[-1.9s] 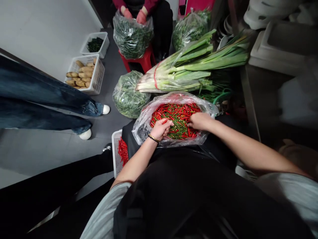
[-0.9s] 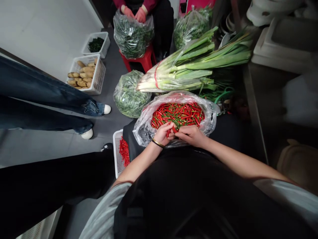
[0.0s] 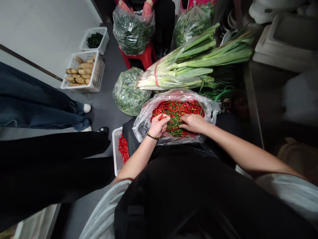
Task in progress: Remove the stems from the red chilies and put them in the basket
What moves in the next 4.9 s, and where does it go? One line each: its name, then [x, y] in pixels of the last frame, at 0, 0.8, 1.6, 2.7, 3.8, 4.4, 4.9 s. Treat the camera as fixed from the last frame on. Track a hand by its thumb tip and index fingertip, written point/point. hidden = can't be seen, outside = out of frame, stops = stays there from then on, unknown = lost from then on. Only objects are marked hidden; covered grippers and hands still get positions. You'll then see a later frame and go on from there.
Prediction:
first handful of red chilies: [162, 118] [172, 121] [162, 130] [159, 137] [158, 131] [161, 134] [159, 129]
left hand: [172, 117]/[168, 119] [181, 127]/[177, 125] [166, 135]/[170, 133] [168, 130]/[165, 133] [168, 129]/[162, 128] [168, 126]/[166, 129] [166, 121]/[164, 125]
right hand: [182, 123]/[183, 122] [178, 117]/[179, 120] [179, 128]/[178, 128] [175, 124]/[178, 121] [169, 119]/[172, 117] [170, 128]/[173, 128] [169, 131]/[170, 132]

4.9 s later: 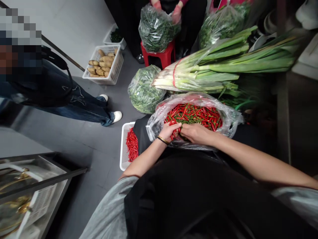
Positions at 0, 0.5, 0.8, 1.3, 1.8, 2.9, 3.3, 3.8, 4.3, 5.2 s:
first handful of red chilies: [174, 130] [171, 127] [183, 137] [175, 132] [175, 131] [178, 121] [172, 124] [189, 130] [123, 128] hidden
left hand: [183, 123]/[178, 126] [181, 124]/[178, 125] [194, 136]/[189, 138] [184, 130]/[182, 128] [184, 125]/[181, 127] [190, 125]/[181, 123] [183, 124]/[179, 121] [200, 138]/[195, 132] [132, 127]/[126, 128] [195, 118]/[191, 119]
right hand: [183, 133]/[183, 135] [184, 110]/[188, 114] [187, 124]/[188, 126] [187, 127]/[188, 126] [185, 133]/[187, 132] [182, 118]/[184, 122] [197, 132]/[195, 128] [200, 132]/[202, 137] [195, 133]/[195, 132] [192, 124]/[193, 124]

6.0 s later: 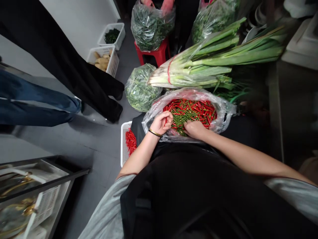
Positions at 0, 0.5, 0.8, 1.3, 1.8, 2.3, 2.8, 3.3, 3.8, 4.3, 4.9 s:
second handful of red chilies: [164, 121] [170, 124] [173, 125] [178, 127] [180, 123] [180, 124] [182, 129] [179, 135] [167, 132] [174, 117] [167, 117]
left hand: [170, 114]/[170, 117] [178, 117]/[176, 119] [183, 118]/[180, 119] [188, 120]/[185, 126] [182, 113]/[182, 119] [186, 117]/[184, 122] [188, 127]/[184, 130] [181, 133]/[180, 137] [169, 136]/[175, 137] [183, 123]/[176, 125] [177, 120]/[171, 122]
right hand: [185, 130]/[187, 127] [186, 127]/[189, 125] [186, 116]/[192, 119] [185, 115]/[186, 123] [187, 115]/[183, 120] [186, 116]/[190, 122] [184, 122]/[188, 128] [183, 119]/[187, 120] [179, 119]/[182, 119] [176, 111]/[182, 119] [184, 118]/[185, 118]

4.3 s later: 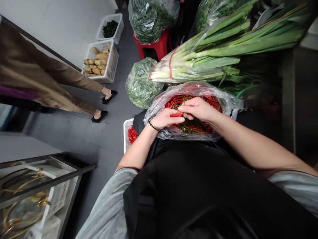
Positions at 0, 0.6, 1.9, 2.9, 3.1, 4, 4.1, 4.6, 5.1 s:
second handful of red chilies: [176, 115] [169, 114] [171, 113] [175, 130] [166, 129] [176, 120] [175, 121] [170, 127] [156, 124]
left hand: [186, 121]/[179, 123] [179, 118]/[173, 119] [179, 110]/[175, 115] [183, 136]/[182, 137] [167, 125]/[171, 130] [186, 121]/[181, 124] [185, 121]/[180, 124] [177, 122]/[174, 127] [162, 123]/[161, 125]
right hand: [178, 108]/[185, 116] [187, 115]/[188, 115] [181, 123]/[179, 119] [185, 139]/[189, 144] [182, 125]/[183, 125] [181, 118]/[182, 120] [182, 118]/[183, 119] [178, 114]/[182, 118] [179, 121]/[181, 121]

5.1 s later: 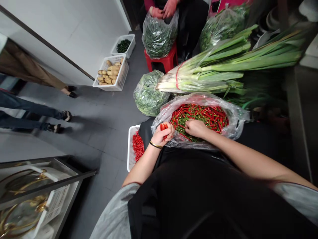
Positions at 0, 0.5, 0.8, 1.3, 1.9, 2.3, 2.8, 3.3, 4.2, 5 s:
second handful of red chilies: [164, 129] [176, 126] [173, 127] [173, 125] [179, 125] [176, 128] [185, 131] [191, 139] [174, 128] [182, 129]
left hand: [171, 129]/[170, 131] [184, 123]/[181, 127] [179, 126]/[178, 126] [181, 125]/[180, 125] [187, 123]/[184, 126] [183, 120]/[181, 127] [196, 137]/[188, 136] [202, 150]/[195, 148] [184, 129]/[181, 131] [192, 128]/[185, 132]
right hand: [186, 128]/[188, 128] [190, 135]/[190, 136] [187, 119]/[192, 120] [191, 131]/[196, 131] [190, 127]/[194, 127] [192, 120]/[192, 119] [192, 130]/[200, 135] [194, 135]/[203, 141] [190, 116]/[194, 118] [184, 113]/[183, 111]

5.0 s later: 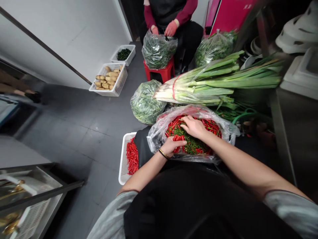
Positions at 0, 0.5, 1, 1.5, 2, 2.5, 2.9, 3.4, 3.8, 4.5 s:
second handful of red chilies: [178, 142] [176, 142] [179, 143] [181, 143] [182, 147] [127, 146] hidden hidden hidden hidden
red chili: hidden [191, 136] [186, 149] [187, 150] [187, 155] hidden hidden hidden hidden hidden
red chili: hidden hidden hidden hidden hidden [190, 125] [184, 136] [170, 129] hidden hidden
left hand: [188, 142]/[181, 145] [185, 142]/[182, 142] [188, 144]/[189, 145] [190, 145]/[188, 146] [189, 148]/[187, 149] [131, 144]/[129, 144] [175, 140]/[173, 136] [175, 132]/[175, 133] [170, 124]/[173, 127] [177, 129]/[178, 132]
right hand: [180, 125]/[179, 123] [200, 132]/[202, 135] [190, 135]/[188, 135] [192, 135]/[192, 136] [189, 138]/[189, 137] [188, 122]/[191, 125] [184, 130]/[183, 132] [176, 126]/[178, 115] [179, 130]/[178, 125] [210, 132]/[204, 126]

